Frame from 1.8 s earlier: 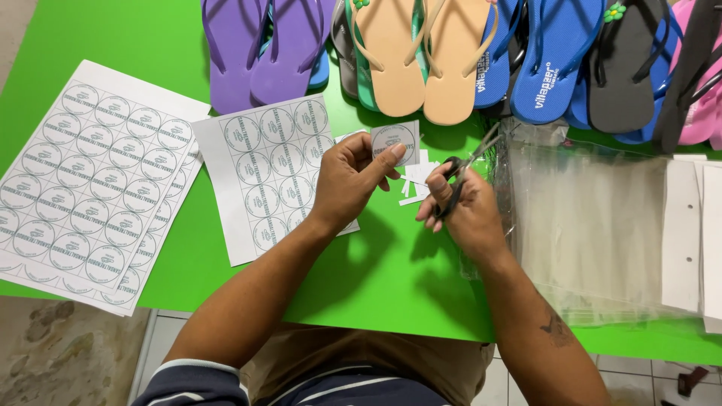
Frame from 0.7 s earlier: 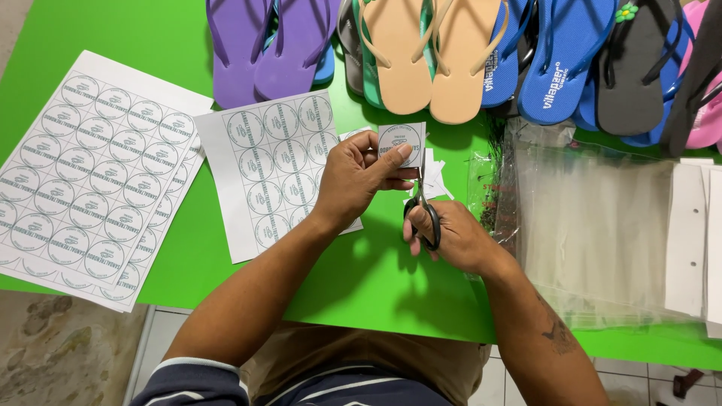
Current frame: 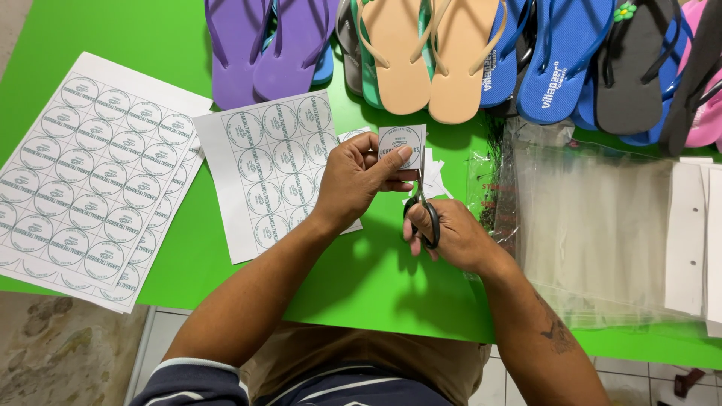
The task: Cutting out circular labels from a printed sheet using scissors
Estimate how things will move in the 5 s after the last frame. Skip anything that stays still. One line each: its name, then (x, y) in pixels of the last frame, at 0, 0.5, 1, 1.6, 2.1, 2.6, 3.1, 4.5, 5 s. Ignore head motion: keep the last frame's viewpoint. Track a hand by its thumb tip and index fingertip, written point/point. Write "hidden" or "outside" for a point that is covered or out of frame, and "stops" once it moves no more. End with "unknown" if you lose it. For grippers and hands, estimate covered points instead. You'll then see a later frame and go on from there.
small square paper label: (402, 147) (400, 145) (399, 143) (397, 142) (394, 154) (396, 154) (393, 153) (395, 161) (395, 166)

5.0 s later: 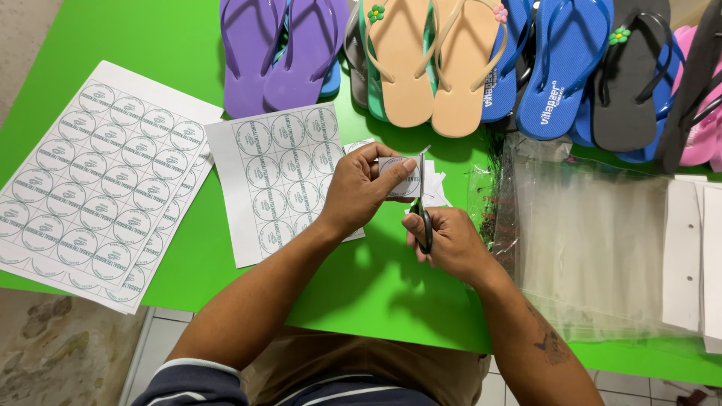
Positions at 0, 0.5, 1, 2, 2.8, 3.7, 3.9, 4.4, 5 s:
black-handled scissors: (421, 206) (423, 205) (422, 205) (471, 197) (502, 185) (417, 134) (398, 136) (396, 138) (442, 179)
small square paper label: (399, 176) (401, 178) (400, 177) (411, 180) (431, 178) (363, 153) stops
left hand: (412, 162)/(408, 164) (413, 165)/(409, 165) (413, 165)/(409, 165) (413, 160)/(427, 156) (420, 198)/(415, 197) (332, 160)/(333, 160) (333, 160)/(334, 161) (336, 155)/(335, 155) (298, 133)/(291, 106)
right hand: (404, 213)/(411, 246) (407, 211)/(412, 246) (404, 211)/(414, 248) (416, 199)/(435, 184) (444, 180)/(474, 169) (380, 148)/(400, 135) (378, 150)/(400, 131) (377, 145)/(401, 132) (412, 197)/(440, 175)

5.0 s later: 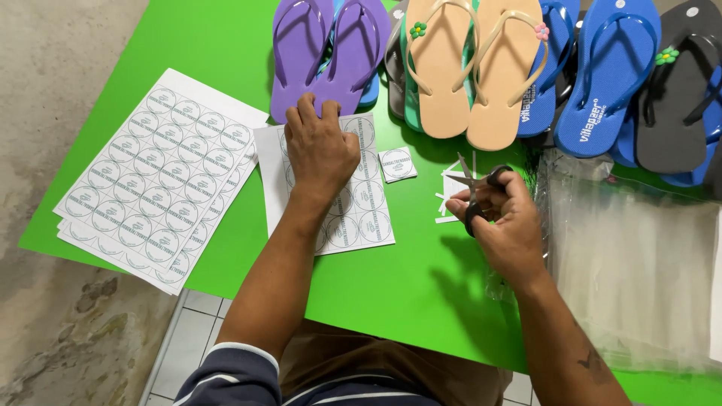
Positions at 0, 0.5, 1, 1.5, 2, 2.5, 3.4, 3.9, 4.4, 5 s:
black-handled scissors: (477, 188) (481, 190) (471, 191) (464, 196) (465, 194) (464, 209) (500, 192) (449, 229) (451, 222) (450, 220)
partly cut sheet of twelve labels: (325, 185) (328, 197) (325, 202) (321, 218) (302, 237) (379, 223) (395, 92) (398, 99) (404, 105) (409, 108)
left hand: (340, 139)/(335, 114) (346, 146)/(348, 129) (346, 153)/(347, 132) (342, 232)/(338, 197) (306, 216)/(293, 170) (371, 191)/(374, 161) (386, 114)/(375, 109) (389, 115)/(375, 115) (400, 127)/(384, 128) (404, 131)/(389, 134)
right hand: (446, 204)/(475, 185) (451, 203)/(479, 188) (446, 206)/(473, 190) (444, 208)/(472, 192) (446, 208)/(473, 192) (436, 223)/(463, 201) (481, 190)/(467, 207) (437, 233)/(441, 264) (437, 226)/(442, 260) (437, 222)/(441, 260)

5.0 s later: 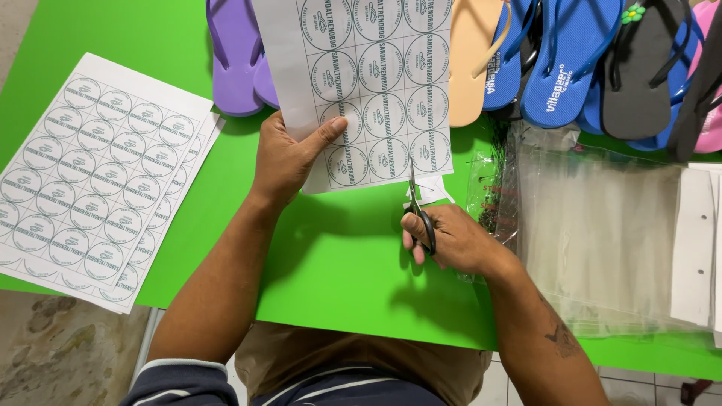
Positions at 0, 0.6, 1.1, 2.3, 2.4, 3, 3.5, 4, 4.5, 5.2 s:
partly cut sheet of twelve labels: (359, 87) (358, 86) (357, 85) (352, 82) (351, 82) (363, 90) (362, 89) (362, 89) (372, 97) (371, 96)
left hand: (355, 114)/(340, 117) (355, 115)/(340, 119) (352, 113)/(337, 116) (352, 119)/(332, 112) (353, 119)/(331, 111) (362, 129)/(340, 115) (363, 129)/(341, 117) (361, 126)/(341, 116) (364, 140)/(346, 129) (364, 138)/(347, 129)

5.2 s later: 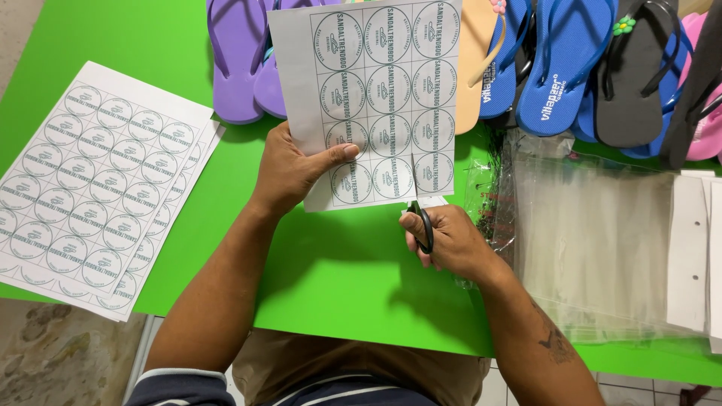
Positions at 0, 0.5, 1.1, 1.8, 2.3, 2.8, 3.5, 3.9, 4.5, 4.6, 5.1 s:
partly cut sheet of twelve labels: (370, 106) (370, 106) (380, 111) (378, 111) (378, 110) (383, 119) (383, 118) (382, 119) (376, 123) (382, 129) (383, 131)
left hand: (363, 147)/(346, 138) (365, 147)/(347, 137) (367, 156)/(354, 144) (364, 155)/(351, 144) (367, 155)/(354, 142) (368, 161)/(357, 149) (369, 161)/(357, 150) (367, 161)/(355, 150) (364, 154)/(352, 142) (365, 162)/(355, 146) (365, 163)/(358, 148)

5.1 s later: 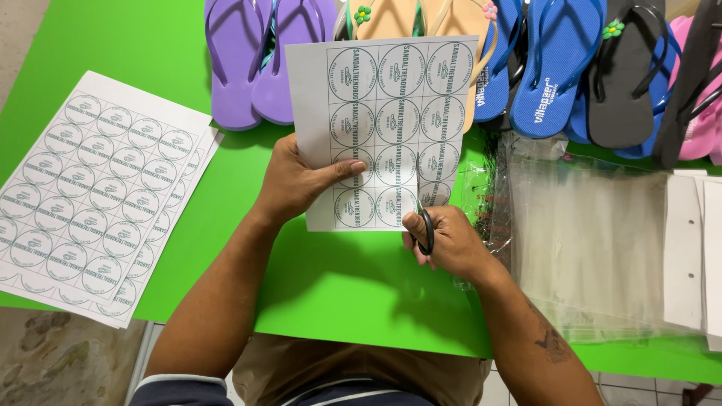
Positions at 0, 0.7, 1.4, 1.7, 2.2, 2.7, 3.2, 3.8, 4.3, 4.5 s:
partly cut sheet of twelve labels: (379, 135) (379, 134) (387, 143) (387, 143) (388, 143) (386, 141) (389, 153) stops
right hand: (405, 211)/(409, 249) (401, 208)/(410, 251) (409, 208)/(414, 247) (407, 206)/(413, 246) (406, 207)/(414, 248) (403, 211)/(415, 246) (406, 212)/(421, 250) stops

